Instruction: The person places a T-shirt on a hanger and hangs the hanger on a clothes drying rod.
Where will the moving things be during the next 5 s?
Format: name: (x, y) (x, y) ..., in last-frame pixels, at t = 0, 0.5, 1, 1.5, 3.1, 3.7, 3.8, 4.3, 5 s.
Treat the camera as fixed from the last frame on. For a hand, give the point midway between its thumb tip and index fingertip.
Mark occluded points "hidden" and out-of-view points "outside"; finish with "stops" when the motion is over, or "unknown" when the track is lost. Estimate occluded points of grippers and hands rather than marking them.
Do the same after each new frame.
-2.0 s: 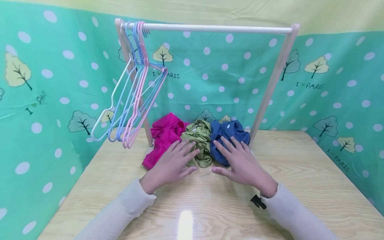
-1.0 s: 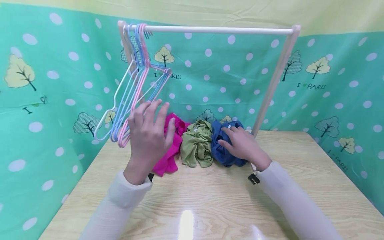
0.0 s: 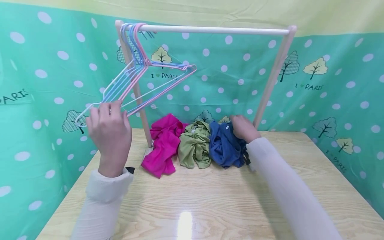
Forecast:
pink hanger: (150, 85) (150, 86) (149, 86) (149, 80) (184, 107) (187, 114) (187, 114) (190, 112) (196, 111)
left hand: (114, 104) (103, 99) (111, 103) (114, 103) (144, 122) (144, 126) (145, 126) (148, 127) (157, 128)
right hand: (231, 122) (232, 126) (231, 126) (230, 124) (232, 112) (232, 119) (231, 118) (228, 112) (230, 108)

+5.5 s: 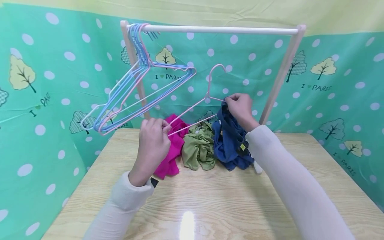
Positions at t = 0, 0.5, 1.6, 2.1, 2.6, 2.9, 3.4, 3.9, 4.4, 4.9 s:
dark blue T-shirt: (231, 139) (232, 138) (232, 136) (231, 137) (230, 138) (227, 137) (224, 135) (225, 136) (224, 138) (222, 139)
pink hanger: (205, 109) (198, 106) (198, 105) (199, 106) (202, 109) (204, 108) (206, 108) (209, 110) (209, 113) (210, 116)
left hand: (164, 128) (157, 124) (156, 124) (156, 123) (159, 124) (163, 126) (169, 126) (184, 127) (214, 150) (217, 158)
right hand: (226, 100) (224, 99) (226, 98) (222, 105) (213, 103) (208, 100) (208, 97) (213, 100) (213, 103) (218, 110)

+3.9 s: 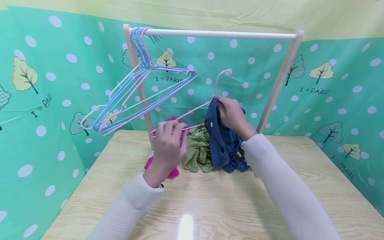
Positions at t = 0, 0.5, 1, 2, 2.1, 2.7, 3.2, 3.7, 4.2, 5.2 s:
dark blue T-shirt: (225, 138) (223, 140) (222, 141) (221, 141) (219, 141) (215, 138) (210, 136) (210, 139) (211, 142) (212, 131)
pink hanger: (209, 112) (209, 115) (210, 118) (219, 119) (220, 119) (222, 118) (224, 117) (224, 119) (225, 120) (228, 116)
left hand: (185, 129) (214, 152) (217, 160) (193, 146) (189, 147) (181, 136) (168, 126) (168, 130) (175, 133) (181, 140)
right hand: (213, 102) (213, 105) (218, 112) (229, 112) (230, 113) (233, 113) (236, 114) (235, 116) (230, 113) (240, 110)

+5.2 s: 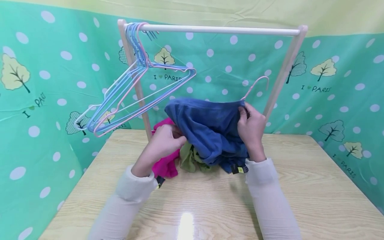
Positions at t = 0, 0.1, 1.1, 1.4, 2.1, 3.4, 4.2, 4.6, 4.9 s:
dark blue T-shirt: (211, 131) (211, 131) (206, 125) (198, 127) (194, 143) (199, 140) (194, 130) stops
pink hanger: (228, 115) (228, 115) (230, 112) (229, 113) (224, 116) (212, 114) (194, 101) (196, 100) (200, 103)
left hand: (180, 141) (181, 142) (150, 111) (138, 106) (155, 129) (162, 116) (141, 109) (144, 110) (149, 112)
right hand: (240, 108) (240, 108) (243, 110) (242, 110) (229, 106) (221, 107) (240, 103) (235, 103) (233, 106)

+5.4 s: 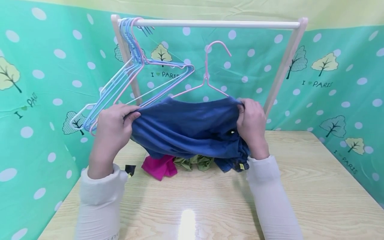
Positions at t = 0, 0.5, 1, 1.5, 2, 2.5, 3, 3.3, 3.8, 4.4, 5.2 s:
dark blue T-shirt: (192, 129) (192, 130) (194, 134) (196, 138) (201, 143) (204, 149) (203, 152) (205, 154) (219, 142) (232, 134) hidden
pink hanger: (205, 95) (206, 96) (201, 102) (205, 106) (217, 111) (222, 114) (225, 113) (226, 109) (237, 87) (256, 63) hidden
left hand: (136, 110) (141, 110) (153, 115) (160, 118) (174, 124) (187, 132) (190, 131) (164, 113) (115, 100) (110, 101) unknown
right hand: (238, 102) (238, 103) (233, 104) (230, 102) (213, 106) (214, 106) (216, 105) (217, 101) (229, 79) (249, 56) unknown

